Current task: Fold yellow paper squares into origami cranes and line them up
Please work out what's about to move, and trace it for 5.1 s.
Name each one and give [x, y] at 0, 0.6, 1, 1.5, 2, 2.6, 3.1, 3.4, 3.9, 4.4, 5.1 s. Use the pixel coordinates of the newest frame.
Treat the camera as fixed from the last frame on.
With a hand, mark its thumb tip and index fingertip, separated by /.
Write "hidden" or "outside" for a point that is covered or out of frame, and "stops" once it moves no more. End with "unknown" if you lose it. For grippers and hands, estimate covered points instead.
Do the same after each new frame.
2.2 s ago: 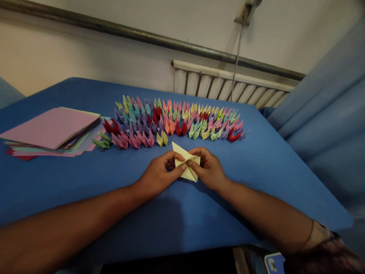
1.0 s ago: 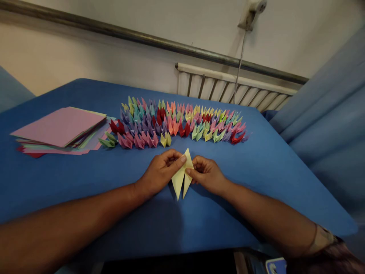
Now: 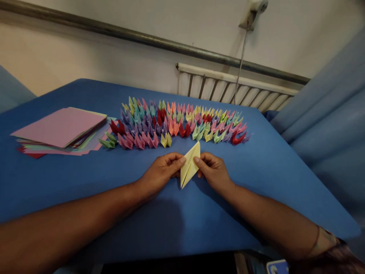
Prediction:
yellow folded origami paper: [190, 164] [187, 170] [186, 173] [184, 171] [188, 171] stops
left hand: [189, 160]/[187, 165] [192, 170]/[186, 171] [193, 174]/[187, 171] [182, 173]/[185, 162] [183, 177]/[189, 177] [189, 173]/[184, 174] [187, 172]/[184, 175] [187, 172]/[184, 174] [187, 172]/[184, 175] [187, 172]/[184, 174] [185, 171]/[187, 171]
right hand: [193, 158]/[196, 167] [192, 161]/[194, 166] [200, 155]/[198, 166] [193, 168]/[197, 172] [200, 169]/[202, 167] [209, 185]/[200, 174] [204, 190]/[196, 175] [206, 188]/[195, 176] [205, 188]/[198, 174] [208, 185]/[200, 173] [202, 187]/[200, 171]

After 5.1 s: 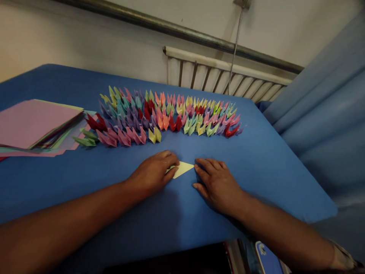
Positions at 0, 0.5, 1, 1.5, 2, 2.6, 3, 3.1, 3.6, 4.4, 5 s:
yellow folded origami paper: [181, 168] [182, 168] [176, 163] [174, 164] [172, 164] [172, 164] [171, 163] [171, 164] [171, 164] [174, 165] [175, 164]
left hand: [176, 168]/[178, 168] [178, 175]/[179, 173] [177, 173]/[177, 168] [171, 170]/[174, 169] [169, 164]/[168, 166] [169, 167]/[173, 164] [171, 161]/[174, 158] [171, 161]/[173, 159] [170, 162]/[174, 161] [172, 168]/[175, 169] [170, 159]/[171, 162]
right hand: [194, 184]/[193, 167] [198, 176]/[194, 162] [179, 174]/[176, 167] [180, 170]/[178, 170] [179, 176]/[173, 169] [179, 177]/[172, 171] [179, 177]/[172, 170] [179, 177]/[172, 170] [180, 178]/[172, 170] [181, 168]/[176, 167] [182, 160]/[181, 161]

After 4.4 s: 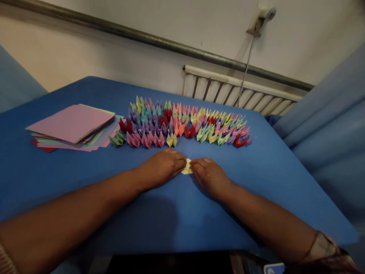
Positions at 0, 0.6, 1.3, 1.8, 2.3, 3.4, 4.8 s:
left hand: [186, 169]/[188, 170] [184, 162]/[185, 164] [182, 166]/[183, 165] [183, 166]/[185, 165] [184, 165]/[182, 167] [181, 164]/[182, 166] [186, 167]/[189, 162]
right hand: [194, 171]/[189, 170] [194, 163]/[194, 164] [191, 169]/[193, 167] [190, 169]/[187, 161] [190, 166]/[189, 168] [194, 178]/[186, 176] [190, 166]/[189, 162]

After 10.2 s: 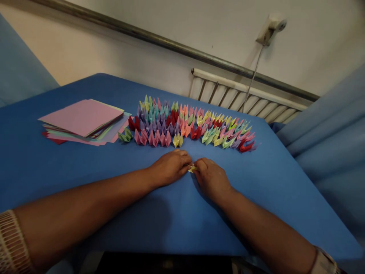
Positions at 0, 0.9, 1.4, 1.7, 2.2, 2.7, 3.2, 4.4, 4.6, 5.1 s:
yellow folded origami paper: [192, 168] [192, 167] [193, 168] [193, 168] [193, 168] [196, 155] [192, 154] [196, 166] stops
left hand: [191, 167]/[190, 169] [190, 164]/[191, 165] [192, 166]/[193, 166] [192, 166]/[192, 166] [192, 167]/[190, 168] [195, 158]/[193, 162] [195, 158]/[193, 156] [199, 162]/[193, 166] [198, 160]/[193, 165] [197, 162]/[193, 162]
right hand: [194, 170]/[195, 171] [196, 165]/[197, 165] [196, 168]/[196, 167] [196, 168]/[197, 166] [195, 167]/[196, 168] [198, 160]/[206, 149] [196, 163]/[201, 157] [198, 160]/[201, 164] [199, 159]/[203, 166] [198, 159]/[201, 163]

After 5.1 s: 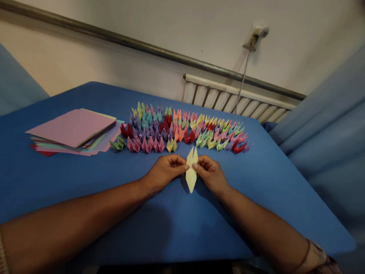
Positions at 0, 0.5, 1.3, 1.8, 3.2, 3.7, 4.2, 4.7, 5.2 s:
yellow folded origami paper: [192, 170] [189, 171] [188, 179] [188, 185] [192, 167] [190, 170] [188, 176] [190, 173] [191, 166]
left hand: [191, 168]/[187, 167] [192, 167]/[184, 167] [191, 166]/[187, 166] [187, 157]/[185, 160] [190, 169]/[191, 164] [191, 167]/[185, 162] [193, 167]/[188, 162] [192, 163]/[188, 164] [192, 168]/[190, 166]
right hand: [192, 164]/[196, 167] [190, 165]/[194, 170] [187, 171]/[192, 173] [185, 178]/[190, 179] [196, 166]/[193, 163] [191, 166]/[196, 164] [188, 170]/[195, 174] [189, 169]/[196, 172] [193, 167]/[196, 169]

